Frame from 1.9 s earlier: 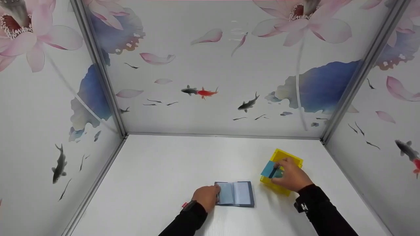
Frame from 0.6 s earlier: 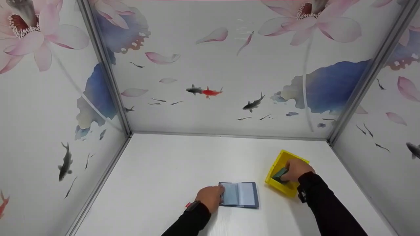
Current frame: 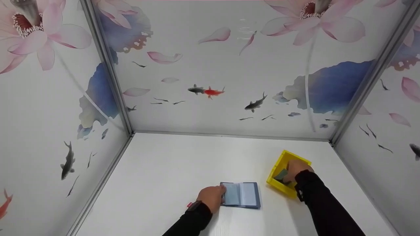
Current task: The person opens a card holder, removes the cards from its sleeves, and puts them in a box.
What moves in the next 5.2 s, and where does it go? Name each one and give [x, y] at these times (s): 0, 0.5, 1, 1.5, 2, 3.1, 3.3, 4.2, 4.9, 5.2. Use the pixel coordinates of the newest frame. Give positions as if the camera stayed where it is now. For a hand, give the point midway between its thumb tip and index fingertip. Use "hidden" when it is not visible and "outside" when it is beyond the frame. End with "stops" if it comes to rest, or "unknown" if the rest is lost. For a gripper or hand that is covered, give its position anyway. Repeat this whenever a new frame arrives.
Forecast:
right hand: [289, 177] [290, 177] [280, 172] [261, 177] [242, 190] [233, 189] [238, 190] [247, 193] [237, 194] [237, 195]

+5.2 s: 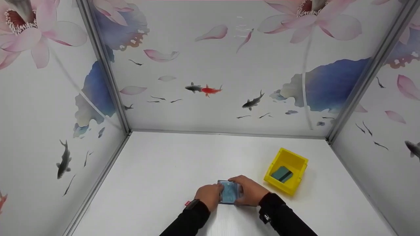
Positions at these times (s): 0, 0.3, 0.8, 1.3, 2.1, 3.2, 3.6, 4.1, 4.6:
teal card: [229, 191] [230, 192] [229, 192] [230, 192] [237, 192] [248, 186] [254, 182] [262, 175] [274, 170]
right hand: [234, 193] [235, 193] [233, 193] [235, 194] [241, 197] [253, 189] [258, 185] [266, 179] [279, 174]

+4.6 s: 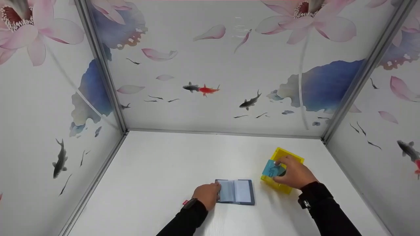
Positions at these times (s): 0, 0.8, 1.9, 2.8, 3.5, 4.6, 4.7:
teal card: [271, 169] [280, 169] [276, 171] [274, 172] [278, 173] stops
right hand: [276, 173] [285, 171] [284, 172] [283, 175] [279, 168] [231, 190] [229, 191]

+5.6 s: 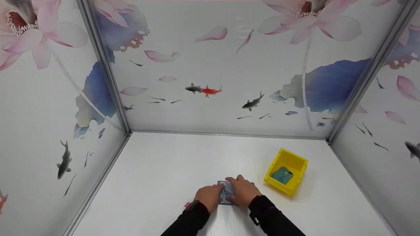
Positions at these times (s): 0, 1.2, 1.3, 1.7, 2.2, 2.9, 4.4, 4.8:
teal card: hidden [228, 192] [228, 192] [228, 192] [228, 193] [229, 193] [239, 190] [249, 183]
right hand: [229, 189] [241, 192] [238, 193] [235, 194] [234, 195] [237, 196] [245, 192] [254, 186]

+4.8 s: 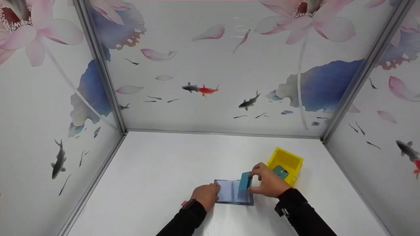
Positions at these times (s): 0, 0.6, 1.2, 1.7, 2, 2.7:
teal card: [245, 182] [263, 172] [277, 169] stops
right hand: [250, 184] [267, 175] [283, 170] stops

